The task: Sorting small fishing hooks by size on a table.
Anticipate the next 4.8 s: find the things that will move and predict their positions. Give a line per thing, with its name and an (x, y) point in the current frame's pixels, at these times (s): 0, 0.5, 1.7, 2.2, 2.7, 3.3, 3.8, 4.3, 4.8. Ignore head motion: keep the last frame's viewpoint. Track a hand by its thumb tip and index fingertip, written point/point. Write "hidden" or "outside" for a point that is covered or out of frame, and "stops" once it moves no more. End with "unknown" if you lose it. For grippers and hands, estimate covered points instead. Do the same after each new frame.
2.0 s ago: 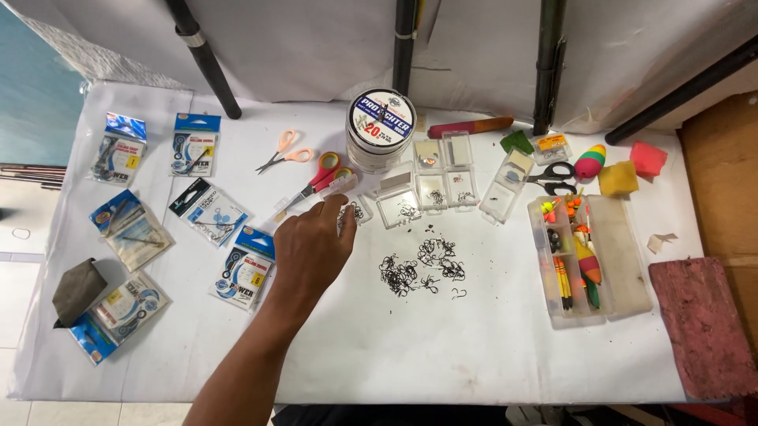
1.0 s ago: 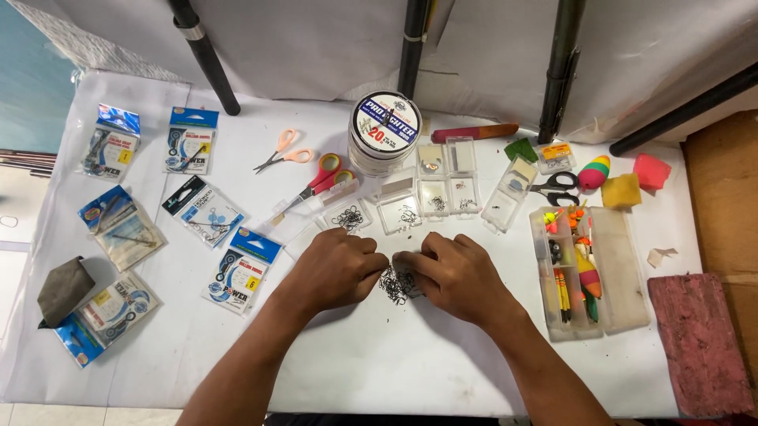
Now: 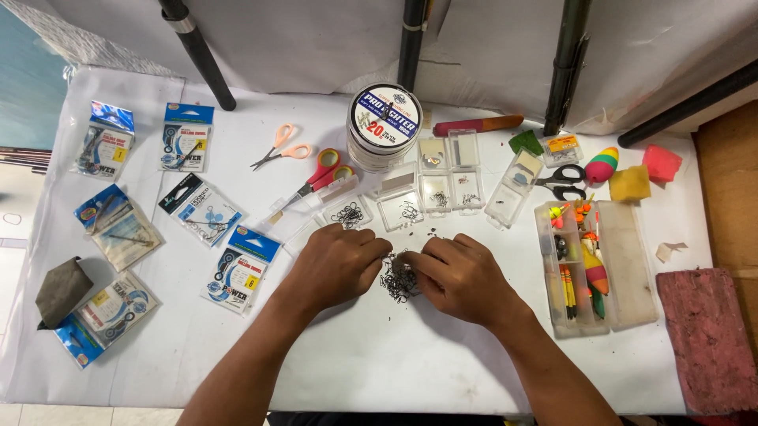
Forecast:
small black fishing hook: (390, 256) (386, 256) (383, 249) (383, 247) (380, 247) (406, 242) (424, 234) (431, 232) (432, 232)
left hand: (376, 253)/(375, 259) (375, 249)/(377, 251) (373, 255)/(362, 265) (372, 248)/(361, 259) (368, 247)/(360, 257) (368, 250)/(364, 259) (370, 249)/(367, 252) (381, 244)/(369, 246) (401, 220)/(397, 217)
right hand: (416, 261)/(407, 262) (418, 260)/(410, 259) (399, 244)/(393, 244) (394, 245)/(397, 247) (389, 253)/(393, 246) (407, 245)/(411, 238) (431, 237)/(432, 236) (437, 233)/(440, 234) (440, 234)/(443, 234)

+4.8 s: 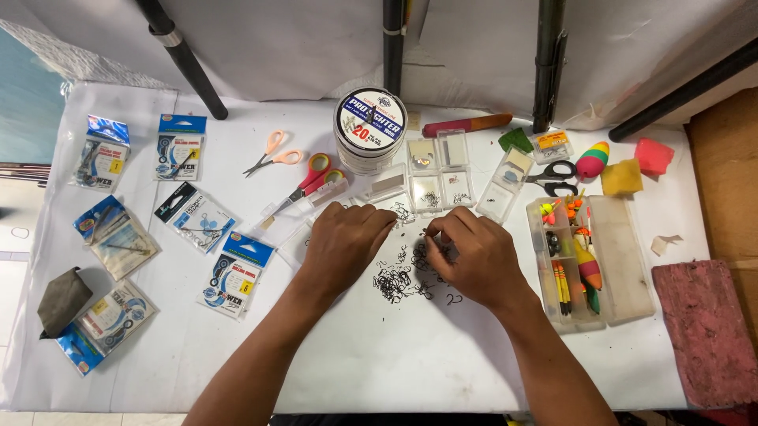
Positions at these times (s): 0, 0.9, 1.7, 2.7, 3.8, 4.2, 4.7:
small black fishing hook: (423, 233) (417, 247) (341, 214) hidden hidden hidden hidden
left hand: (391, 222)/(388, 219) (406, 246)/(409, 242) (336, 218)/(333, 216) (382, 255)/(384, 255) (385, 260)/(384, 261) stops
right hand: (431, 235)/(433, 235) (425, 249)/(416, 253) (432, 243)/(423, 242) (433, 254)/(415, 241) (419, 257)/(406, 250) (413, 262)/(403, 248) (405, 257)/(404, 251)

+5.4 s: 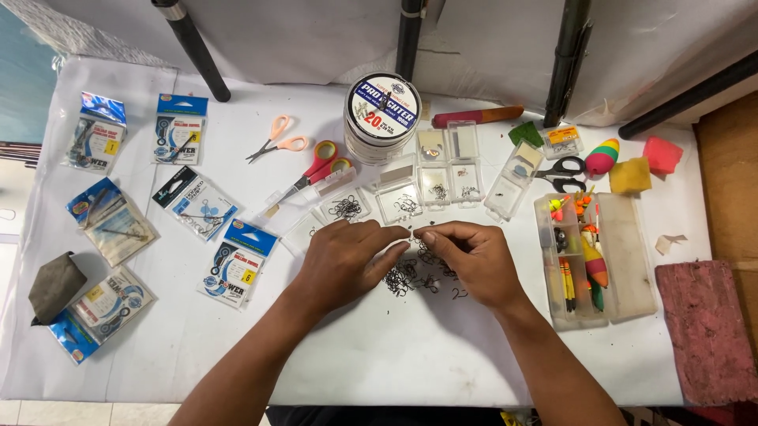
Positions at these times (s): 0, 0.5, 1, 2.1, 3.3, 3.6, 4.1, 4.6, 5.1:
small black fishing hook: (412, 235) (413, 237) (415, 237) (398, 220) (397, 217) (395, 219) (396, 218) (408, 202) hidden
left hand: (401, 245)/(406, 235) (409, 246)/(409, 237) (400, 245)/(406, 240) (394, 223)/(391, 220) (380, 226)/(385, 216) (375, 231)/(387, 220) (374, 232)/(388, 220) (371, 230)/(385, 223) (372, 239)/(374, 236)
right hand: (429, 238)/(417, 236) (422, 242)/(411, 237) (428, 242)/(418, 237) (441, 232)/(431, 223) (410, 223)/(405, 210) (403, 223)/(402, 212) (403, 220)/(402, 214) (418, 212)/(409, 198) (425, 230)/(417, 219)

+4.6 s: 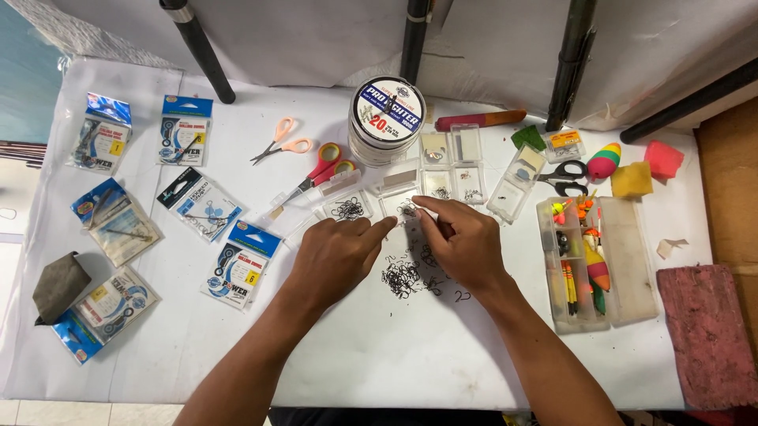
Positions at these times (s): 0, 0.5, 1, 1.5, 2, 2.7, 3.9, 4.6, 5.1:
small black fishing hook: (390, 259) (390, 259) (390, 259) (392, 251) (395, 243) (405, 247) (434, 227) hidden hidden
left hand: (374, 232)/(387, 225) (374, 241)/(376, 238) (363, 233)/(377, 232) (367, 237)/(368, 242) (389, 239)/(381, 235) (399, 250)/(393, 242) (391, 255)/(388, 256) (375, 255)/(367, 268) (380, 260)/(380, 265)
right hand: (420, 215)/(411, 201) (427, 233)/(419, 221) (419, 242)/(409, 231) (418, 243)/(409, 235) (414, 248)/(406, 235) (407, 250)/(411, 247) (446, 226)/(436, 220) (420, 256)/(408, 261) (421, 253)/(407, 254)

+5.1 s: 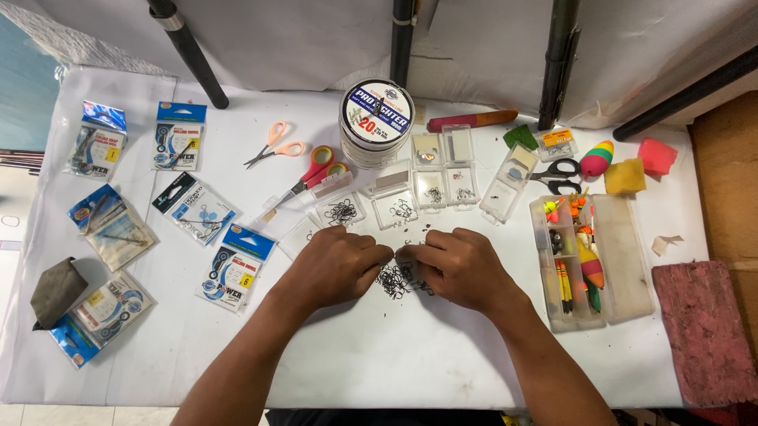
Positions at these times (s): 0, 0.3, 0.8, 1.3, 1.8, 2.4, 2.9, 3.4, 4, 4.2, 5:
small black fishing hook: hidden (408, 243) (405, 243) (404, 244) (406, 241) (402, 242) (400, 243) (399, 242) (411, 234) (436, 207) (436, 190)
left hand: (378, 259)/(378, 263) (380, 262)/(392, 255) (383, 262)/(392, 252) (386, 262)/(391, 259) (378, 255)/(396, 242) (376, 252)/(393, 238) (378, 250)/(392, 241) (377, 251)/(389, 241) (376, 248)/(389, 240) (376, 248)/(389, 239) (378, 248)/(388, 246)
right hand: (419, 251)/(404, 252) (434, 239)/(419, 237) (432, 241)/(417, 240) (428, 243)/(415, 245) (427, 244)/(414, 235) (419, 245)/(413, 236) (410, 244)/(410, 238) (404, 247)/(409, 242) (417, 235)/(417, 229) (440, 209)/(441, 207) (443, 195)/(439, 192)

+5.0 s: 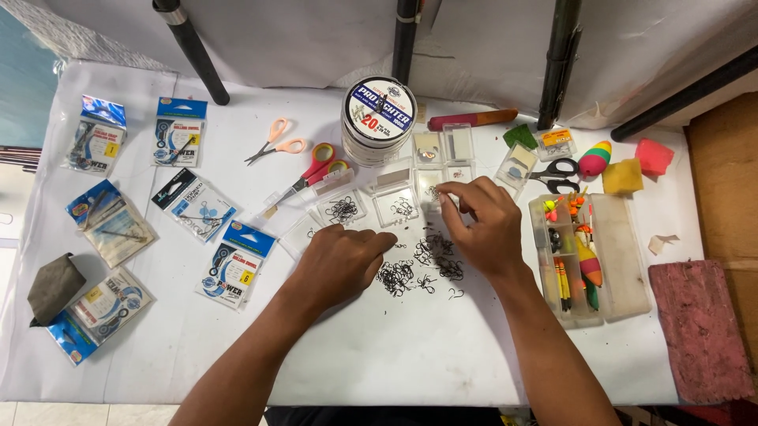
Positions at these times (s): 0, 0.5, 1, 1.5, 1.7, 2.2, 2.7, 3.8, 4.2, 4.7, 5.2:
small black fishing hook: (400, 245) (400, 245) (399, 242) (395, 246) (395, 244) (398, 235) (440, 196) (436, 192) hidden hidden hidden
left hand: (378, 248)/(388, 246) (378, 249)/(385, 251) (379, 249)/(386, 245) (375, 243)/(388, 236) (374, 243)/(387, 232) (373, 240)/(389, 226) (375, 247)/(393, 231) (382, 252)/(391, 250) (386, 259)/(389, 258) stops
right hand: (443, 196)/(439, 193) (427, 248)/(419, 248) (413, 247)/(409, 241) (401, 249)/(409, 249) (398, 251)/(411, 249) (398, 249)/(408, 242) (443, 201)/(447, 201) (444, 192)/(448, 194) (454, 199)/(449, 197) (449, 187)/(442, 183) (458, 190)/(441, 179)

